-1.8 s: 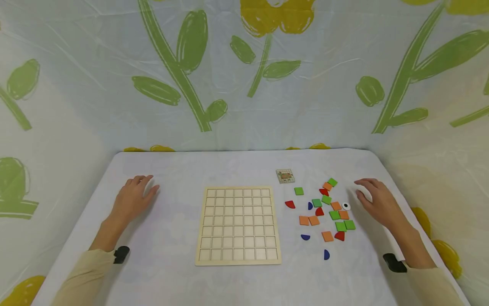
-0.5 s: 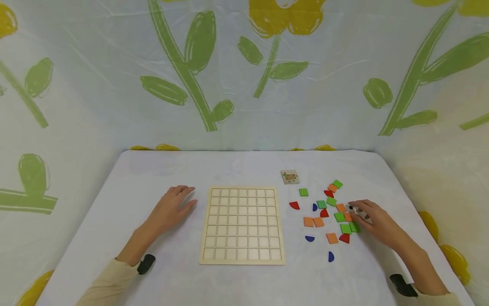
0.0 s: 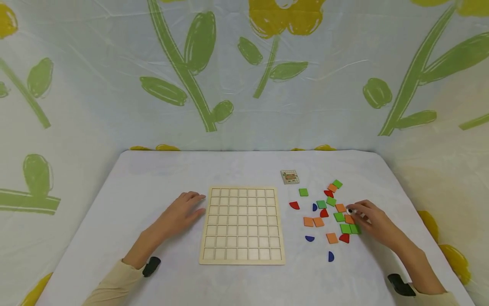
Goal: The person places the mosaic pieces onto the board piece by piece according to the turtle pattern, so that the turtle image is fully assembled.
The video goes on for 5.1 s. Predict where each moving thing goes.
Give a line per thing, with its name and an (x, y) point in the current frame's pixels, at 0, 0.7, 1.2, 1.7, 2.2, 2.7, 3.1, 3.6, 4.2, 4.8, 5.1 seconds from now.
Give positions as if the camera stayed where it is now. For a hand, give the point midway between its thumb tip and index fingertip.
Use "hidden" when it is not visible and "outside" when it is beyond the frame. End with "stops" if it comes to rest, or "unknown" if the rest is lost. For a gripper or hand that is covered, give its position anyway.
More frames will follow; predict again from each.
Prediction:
white eye tile: (351, 210) (350, 214) (336, 206) (324, 200) (311, 194) (294, 189) (281, 188) (262, 189) (239, 190) (223, 195) (217, 199)
right hand: (353, 216) (351, 218) (340, 209) (326, 202) (311, 194) (297, 189) (283, 187) (264, 187) (242, 188) (225, 194) (217, 197)

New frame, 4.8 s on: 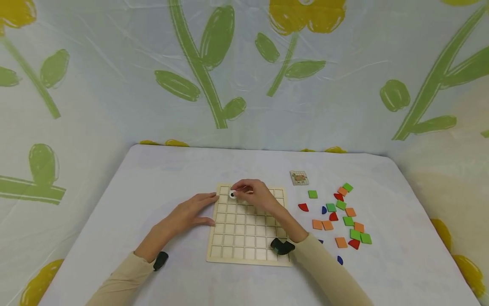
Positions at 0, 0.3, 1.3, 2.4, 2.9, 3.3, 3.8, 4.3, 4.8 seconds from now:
white eye tile: (232, 194) (226, 198) stops
right hand: (234, 193) (226, 196) (224, 197) (233, 198) (249, 196) (269, 192) (298, 188) (312, 197) (310, 200)

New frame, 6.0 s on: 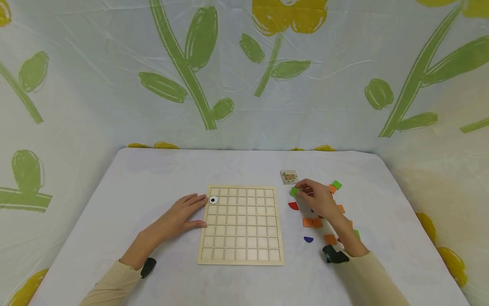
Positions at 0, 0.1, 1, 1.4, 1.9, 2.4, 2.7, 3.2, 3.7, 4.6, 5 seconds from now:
light green square tile: (294, 192) (290, 190) (255, 190) (239, 194) (222, 200) (213, 208) stops
right hand: (298, 191) (294, 190) (258, 190) (242, 193) (224, 199) (214, 207) (213, 208) (213, 209) (222, 205) (260, 196) (280, 196)

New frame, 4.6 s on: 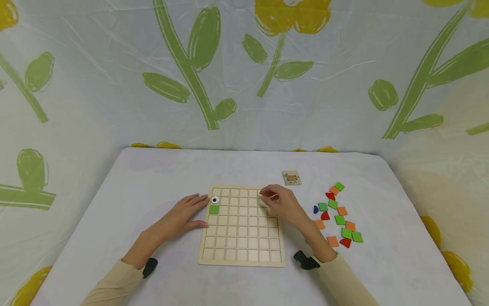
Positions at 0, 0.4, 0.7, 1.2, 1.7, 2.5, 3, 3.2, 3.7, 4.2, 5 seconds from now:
red quarter-circle tile: hidden hidden hidden (294, 205) (295, 203) (291, 195) (278, 192) (271, 192) (255, 191) (240, 193) (225, 198)
right hand: (262, 197) (282, 197) (290, 200) (295, 207) (294, 207) (291, 198) (276, 195) (270, 195) (254, 194) (240, 195) (225, 197)

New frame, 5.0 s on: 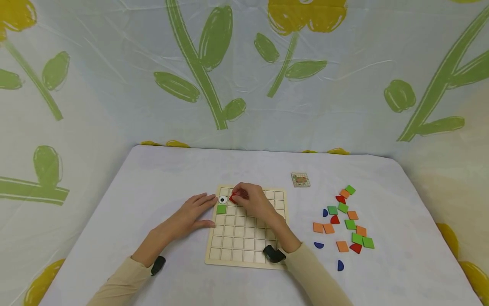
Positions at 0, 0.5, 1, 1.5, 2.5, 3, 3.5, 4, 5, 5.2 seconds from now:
right hand: (232, 197) (229, 199) (231, 201) (237, 200) (272, 201) (296, 199) (319, 202) (330, 210) (333, 212) (331, 208)

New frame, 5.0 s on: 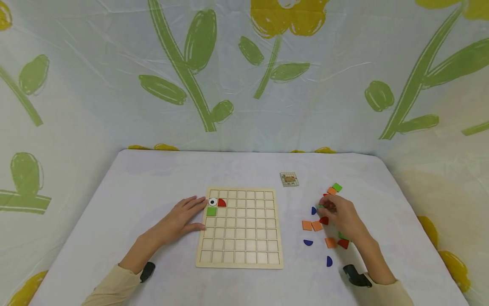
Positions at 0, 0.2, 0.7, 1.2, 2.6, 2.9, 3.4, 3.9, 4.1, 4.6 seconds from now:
darker green square tile: (320, 207) (316, 204) (302, 200) (283, 198) (233, 205) (226, 209) (221, 210) stops
right hand: (321, 209) (319, 206) (304, 201) (285, 199) (235, 205) (228, 208) (223, 210) (223, 211) (224, 210) (234, 210)

